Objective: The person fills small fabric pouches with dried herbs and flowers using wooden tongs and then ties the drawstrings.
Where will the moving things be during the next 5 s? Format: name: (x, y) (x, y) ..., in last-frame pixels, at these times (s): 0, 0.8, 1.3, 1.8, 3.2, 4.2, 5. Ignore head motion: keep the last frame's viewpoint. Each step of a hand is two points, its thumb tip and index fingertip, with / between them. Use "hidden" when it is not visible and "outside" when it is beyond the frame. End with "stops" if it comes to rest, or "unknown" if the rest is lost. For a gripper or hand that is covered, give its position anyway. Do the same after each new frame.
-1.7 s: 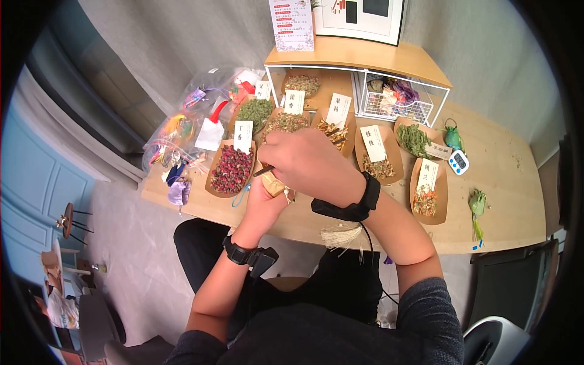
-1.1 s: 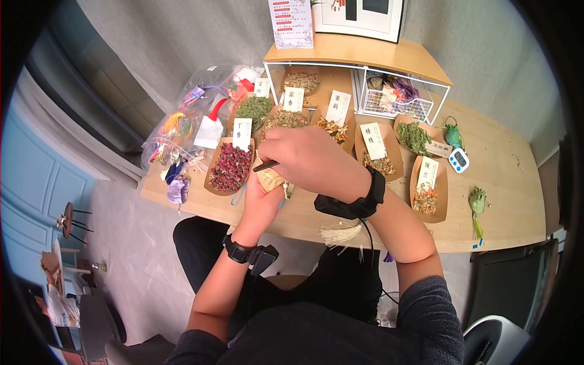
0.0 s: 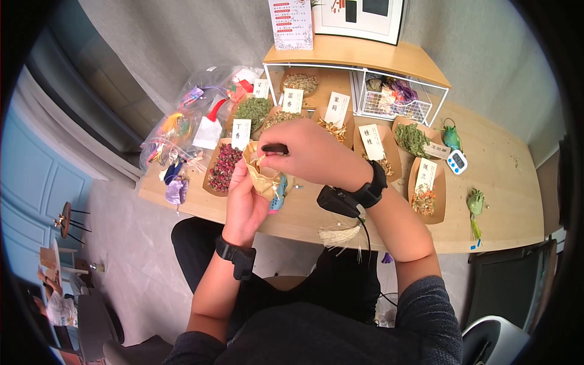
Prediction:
dark wooden tongs: (276, 149) (351, 85) (265, 174) (268, 166) (275, 194) (298, 155) (360, 101)
yellow drawstring pouch: (262, 175) (272, 179) (270, 191) (269, 187) (262, 210) (280, 184) (306, 187)
left hand: (256, 167)/(255, 148) (261, 176)/(263, 157) (262, 178)/(265, 158) (259, 174)/(265, 155) (265, 201)/(262, 190) (267, 187)/(271, 181) (328, 207)/(313, 176)
right hand: (268, 162)/(268, 152) (339, 96)/(342, 90) (274, 175)/(272, 171) (274, 169)/(269, 162) (273, 196)/(268, 182) (284, 169)/(305, 162) (335, 96)/(340, 93)

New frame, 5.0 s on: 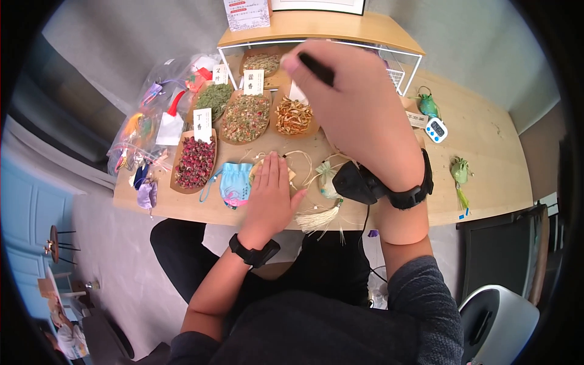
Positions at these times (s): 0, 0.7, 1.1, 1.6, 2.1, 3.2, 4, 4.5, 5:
dark wooden tongs: (318, 69) (327, 166) (315, 183) (308, 156) (312, 142) (348, 202) (358, 199) (365, 193) (354, 194)
yellow drawstring pouch: (276, 172) (275, 173) (276, 184) (289, 175) (284, 180) stops
pale green tasseled pouch: (328, 182) (328, 182) (328, 182) (328, 182) (328, 182) (340, 197) (343, 198) (342, 193) (342, 193)
blue and pink pouch: (235, 183) (235, 183) (229, 188) (214, 184) (213, 185) (224, 182) stops
left hand: (301, 190)/(282, 159) (288, 197)/(272, 177) (285, 212)/(278, 193) (265, 208)/(251, 187) (265, 208)/(241, 186) (327, 196)/(324, 209) (331, 209)/(324, 210) (325, 199)/(316, 201) (326, 197)/(320, 193)
right hand: (286, 67)/(294, 64) (313, 168)/(316, 161) (290, 186)/(299, 182) (303, 168)/(308, 161) (305, 155)/(311, 150) (340, 209)/(352, 193) (351, 204)/(351, 190) (352, 201)/(357, 194) (355, 198)/(357, 192)

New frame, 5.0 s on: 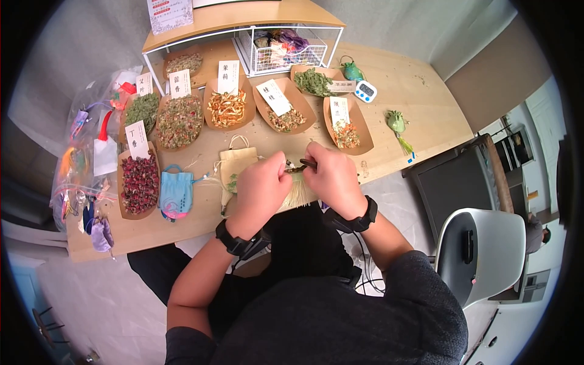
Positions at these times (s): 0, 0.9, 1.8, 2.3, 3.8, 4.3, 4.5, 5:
dark wooden tongs: (309, 164) (325, 136) (310, 134) (288, 170) (324, 108) (315, 133) (331, 120) (332, 143)
pale green tasseled pouch: (295, 169) (292, 171) (289, 152) (273, 166) (294, 158) (279, 170) (280, 164) (269, 159)
left hand: (283, 175)/(277, 172) (313, 192)/(294, 132) (297, 172)/(282, 142) (299, 177)/(280, 145) (285, 181)/(300, 151) (311, 183)/(297, 157) (305, 178)/(290, 154) (290, 165)/(276, 149)
right hand: (312, 167)/(313, 161) (304, 149)/(299, 143) (303, 142)/(292, 125) (298, 161)/(288, 155) (301, 124)/(294, 119) (289, 139)/(282, 129) (300, 134)/(297, 117) (303, 148)/(297, 132)

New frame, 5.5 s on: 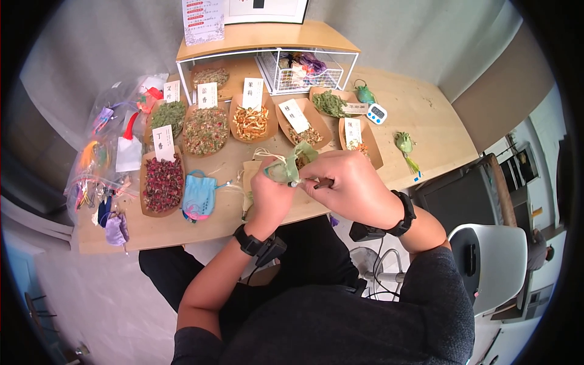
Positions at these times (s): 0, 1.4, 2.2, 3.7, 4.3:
dark wooden tongs: (323, 183) (321, 176) (406, 138) (370, 127) (336, 127)
pale green tasseled pouch: (290, 165) (291, 180) (288, 122) (309, 115) (309, 114)
left hand: (298, 173)/(286, 161) (301, 180)/(296, 171) (282, 134)/(272, 125) (291, 116)/(305, 96) (327, 104)/(299, 99)
right hand: (309, 184)/(305, 177) (315, 169)/(312, 161) (395, 131)/(392, 125) (368, 117)/(366, 129) (335, 129)/(331, 127)

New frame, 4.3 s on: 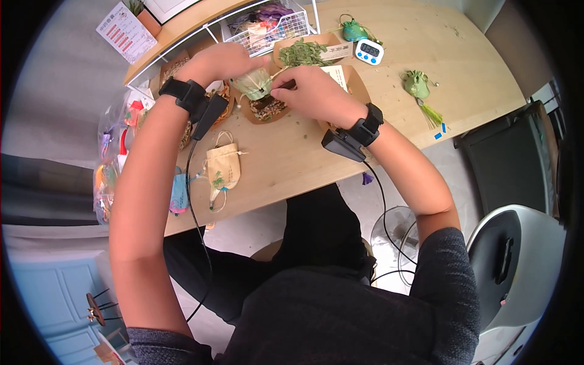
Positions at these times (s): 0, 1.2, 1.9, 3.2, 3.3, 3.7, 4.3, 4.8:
dark wooden tongs: (281, 89) (286, 65) (284, 71) (283, 70) (284, 68) (283, 77) (272, 84) (279, 80)
left hand: (267, 64)/(239, 69) (242, 66)/(239, 71) (235, 97)/(228, 71) (245, 89)/(246, 70) (242, 89)/(242, 70) (240, 94)/(239, 72) (242, 98)/(240, 74) (236, 98)/(237, 73)
right hand: (277, 94)/(278, 91) (287, 63)/(284, 62) (286, 70)/(280, 65) (287, 54)/(283, 70) (289, 52)/(287, 68) (280, 68)/(280, 78) (279, 76)/(279, 84) (285, 72)/(286, 78)

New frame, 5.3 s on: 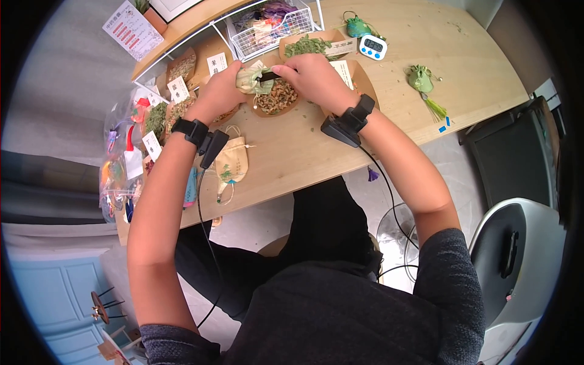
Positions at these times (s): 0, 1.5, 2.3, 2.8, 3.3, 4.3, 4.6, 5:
dark wooden tongs: (272, 76) (285, 79) (277, 80) (282, 78) (280, 78) (262, 65) (235, 69) (273, 53)
pale green tasseled pouch: (254, 79) (260, 79) (257, 79) (251, 79) (243, 75) (227, 88) (240, 94) (219, 128)
left hand: (252, 92)/(245, 73) (236, 79)/(241, 71) (239, 83)/(240, 71) (230, 77)/(234, 70) (223, 82)/(224, 68) (231, 93)/(228, 72) (243, 113)/(236, 80) (219, 127)/(218, 104)
right hand: (275, 74)/(284, 71) (289, 78)/(296, 93) (282, 80)/(288, 95) (292, 78)/(299, 94) (292, 79)/(299, 92) (253, 88)/(258, 93) (246, 81)/(252, 78) (241, 96)/(233, 79)

